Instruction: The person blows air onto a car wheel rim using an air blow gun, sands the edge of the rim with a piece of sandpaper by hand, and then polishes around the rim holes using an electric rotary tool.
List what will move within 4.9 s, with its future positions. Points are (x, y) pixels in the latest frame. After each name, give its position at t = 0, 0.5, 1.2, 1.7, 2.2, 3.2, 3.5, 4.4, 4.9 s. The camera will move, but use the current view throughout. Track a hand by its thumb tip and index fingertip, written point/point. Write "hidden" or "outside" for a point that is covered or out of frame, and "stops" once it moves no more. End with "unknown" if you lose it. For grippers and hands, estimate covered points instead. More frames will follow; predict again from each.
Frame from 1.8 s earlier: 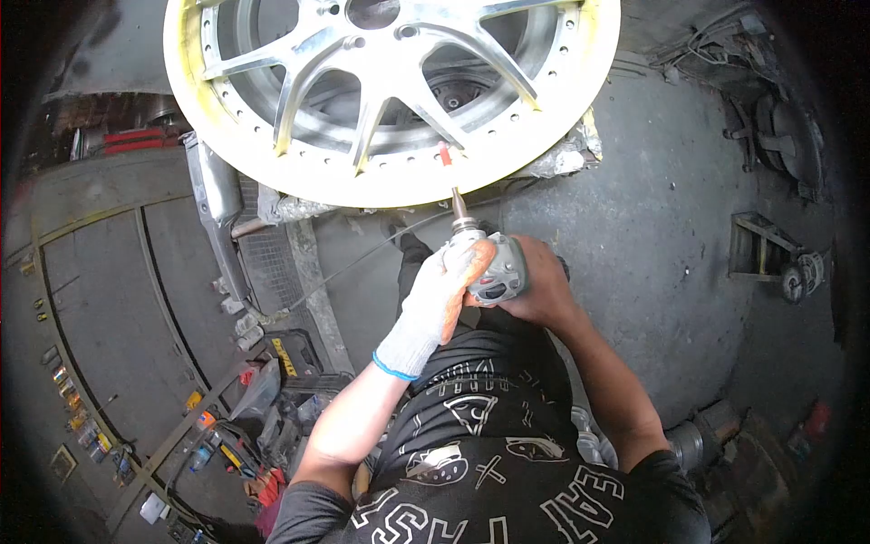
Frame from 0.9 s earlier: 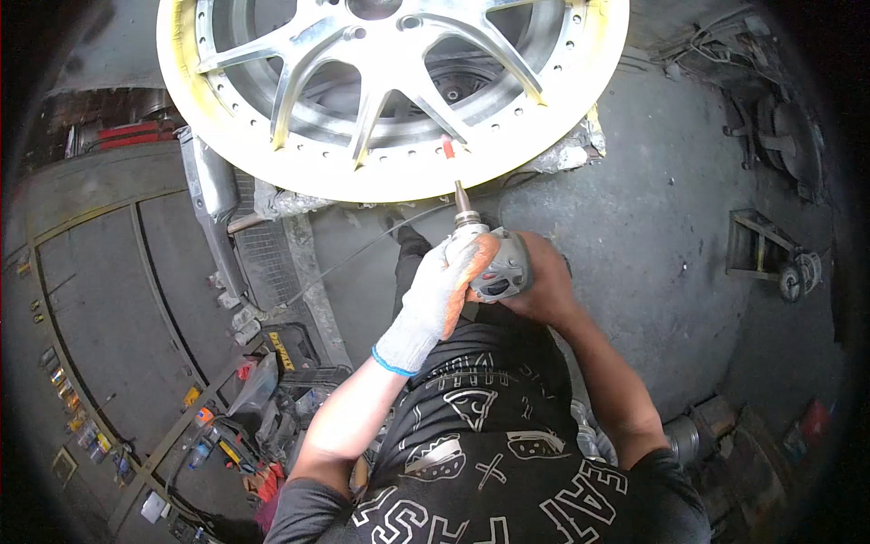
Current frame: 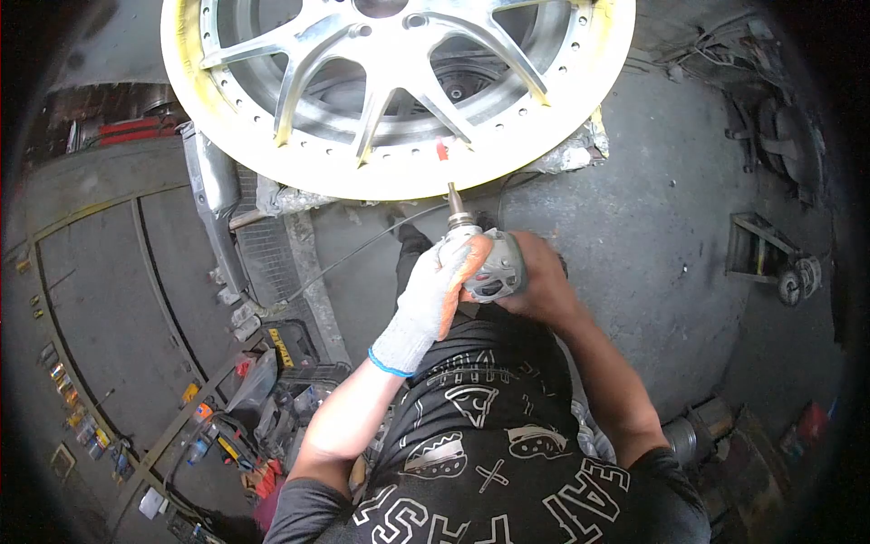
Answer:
green and grey electric rotary tool with red tip: (484, 256) (492, 255) (464, 258) (421, 264) (421, 268) (401, 268) (406, 268) (436, 267) (468, 263)
left hand: (476, 246)/(482, 237) (481, 244)/(484, 233) (451, 246)/(458, 238) (406, 251)/(416, 248) (408, 257)/(416, 250) (385, 256)/(396, 251) (389, 257)/(400, 251) (425, 254)/(432, 250) (458, 251)/(463, 248)
right hand: (486, 297)/(500, 237) (492, 294)/(508, 237) (467, 295)/(476, 241) (432, 291)/(441, 246) (432, 292)/(444, 250) (420, 290)/(428, 249) (423, 289)/(431, 250) (448, 290)/(460, 248) (475, 289)/(491, 246)

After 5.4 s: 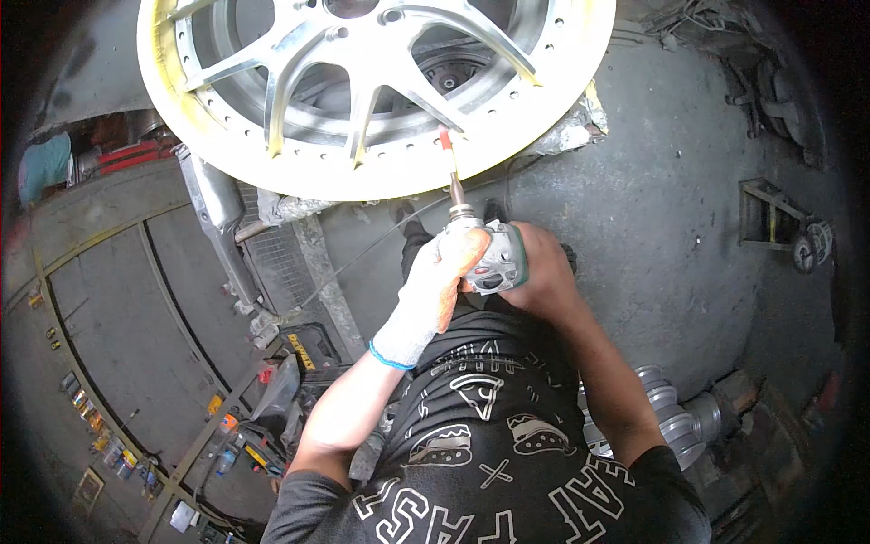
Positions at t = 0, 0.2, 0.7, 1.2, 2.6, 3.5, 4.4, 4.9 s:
silver wheel rim with yellow taped edge: (360, 20) (360, 20) (360, 20) (360, 20) (360, 20) (348, 3) (362, 4) (360, 4)
green and grey electric rotary tool with red tip: (485, 252) (475, 253) (490, 251) (489, 252) (415, 261) (595, 335) (632, 317) (628, 305)
left hand: (472, 238)/(480, 233) (462, 242)/(471, 238) (479, 238)/(487, 232) (478, 240)/(486, 234) (400, 254)/(409, 244) (256, 169)/(279, 179) (278, 176)/(278, 169) (325, 241)/(329, 233)
right hand: (494, 275)/(506, 231) (485, 280)/(496, 233) (498, 280)/(509, 230) (497, 283)/(509, 233) (437, 287)/(436, 240) (545, 372)/(572, 326) (569, 342)/(610, 297) (590, 342)/(617, 295)

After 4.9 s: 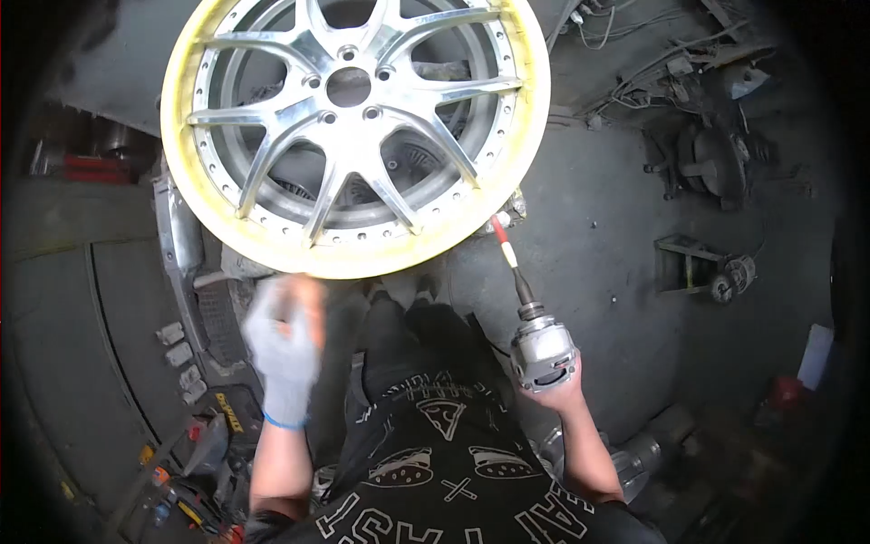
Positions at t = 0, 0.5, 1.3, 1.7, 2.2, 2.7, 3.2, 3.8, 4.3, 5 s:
green and grey electric rotary tool with red tip: (541, 345) (518, 284) (520, 271) (525, 261) (519, 265) (514, 272) (519, 264) (495, 284) stops
left hand: (312, 292)/(311, 286) (544, 299)/(512, 272) (537, 275)/(512, 262) (539, 266)/(521, 254) (535, 268)/(513, 255) (528, 276)/(512, 264) (527, 271)/(513, 259) (501, 288)/(486, 275) (496, 296)/(480, 280) (500, 297)/(484, 277)
right hand: (514, 376)/(532, 338) (529, 320)/(527, 272) (532, 307)/(528, 257) (535, 302)/(530, 256) (532, 305)/(527, 255) (528, 303)/(524, 258) (529, 299)/(525, 252) (512, 316)/(503, 267) stops

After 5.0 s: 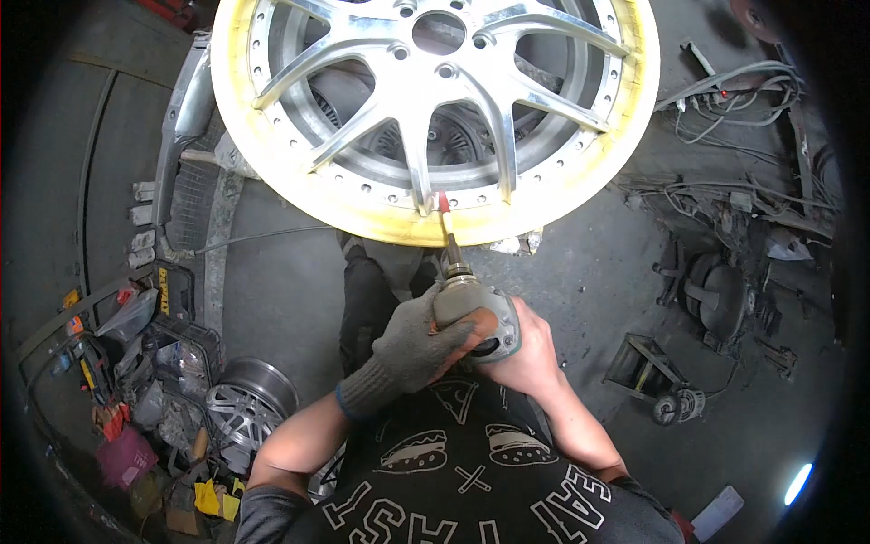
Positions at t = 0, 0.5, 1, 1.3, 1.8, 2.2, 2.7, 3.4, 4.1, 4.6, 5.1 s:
green and grey electric rotary tool with red tip: (474, 311) (470, 315) (477, 311) (472, 309) (472, 309) (497, 308) (515, 305) (509, 310) (484, 312) (520, 303) (475, 309)
left hand: (477, 326)/(470, 296) (476, 331)/(467, 305) (486, 324)/(476, 297) (482, 320)/(473, 295) (479, 321)/(473, 296) (507, 320)/(495, 298) (527, 316)/(516, 302) (529, 322)/(512, 303) (492, 324)/(481, 298) (539, 317)/(524, 299) (481, 316)/(469, 291)
right hand: (475, 349)/(488, 299) (471, 351)/(487, 303) (477, 349)/(493, 299) (472, 345)/(490, 296) (475, 343)/(491, 295) (491, 344)/(511, 297) (508, 342)/(530, 298) (504, 346)/(525, 303) (483, 346)/(500, 301) (509, 342)/(532, 296) (474, 343)/(491, 298)

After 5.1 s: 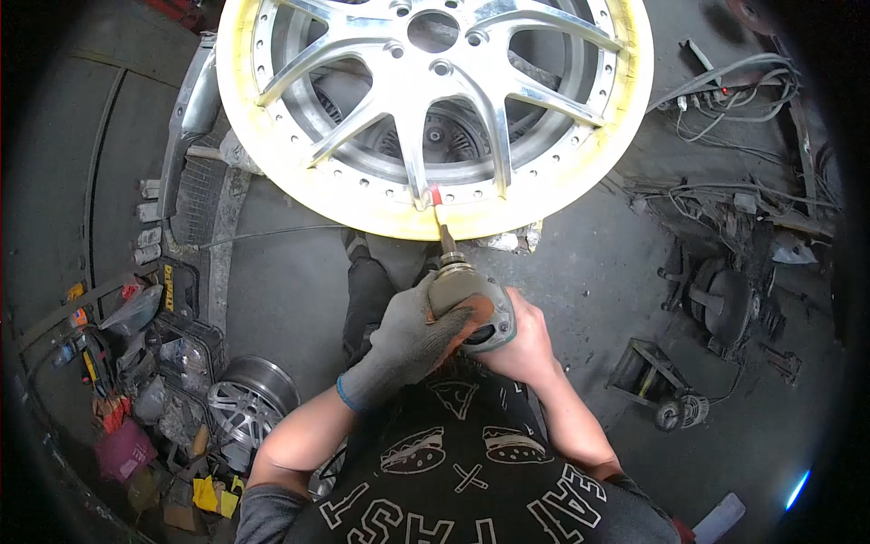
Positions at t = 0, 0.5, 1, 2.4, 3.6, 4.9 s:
silver wheel rim with yellow taped edge: (434, 41) (434, 41) (434, 41) (434, 41) (434, 41) (447, 76)
green and grey electric rotary tool with red tip: (468, 302) (473, 301) (492, 299) (424, 354) (282, 365) (588, 388)
left hand: (472, 308)/(462, 284) (478, 311)/(471, 290) (495, 308)/(489, 283) (386, 391)/(407, 314) (250, 402)/(282, 335) (207, 25)/(222, 16)
right hand: (468, 337)/(485, 291) (470, 336)/(491, 290) (487, 336)/(504, 291) (378, 384)/(434, 336) (277, 399)/(299, 324) (554, 381)/(600, 363)

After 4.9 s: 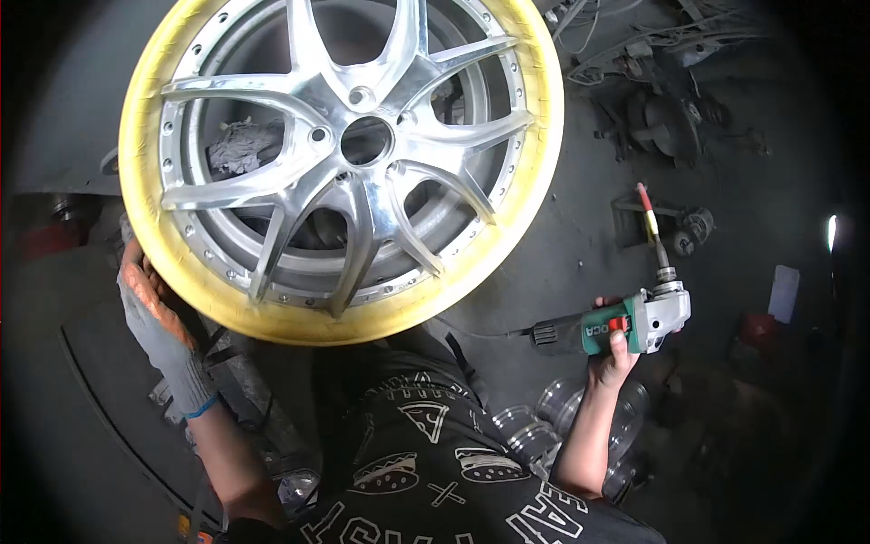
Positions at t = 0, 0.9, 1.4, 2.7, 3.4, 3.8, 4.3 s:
silver wheel rim with yellow taped edge: (360, 141) (349, 143) (388, 189) (382, 178) stops
green and grey electric rotary tool with red tip: (635, 321) (621, 180) (543, 298) (536, 352) (503, 327) (510, 323) (512, 325)
left hand: (137, 277)/(135, 251) (152, 252)/(158, 240) (212, 154)/(196, 153) (530, 386)/(515, 350) (488, 329)/(496, 318) (514, 331)/(511, 317) (521, 338)/(514, 322)
right hand: (616, 335)/(630, 297) (653, 182)/(610, 154) (563, 292)/(543, 277) (527, 396)/(521, 348) (506, 355)/(509, 321) stops

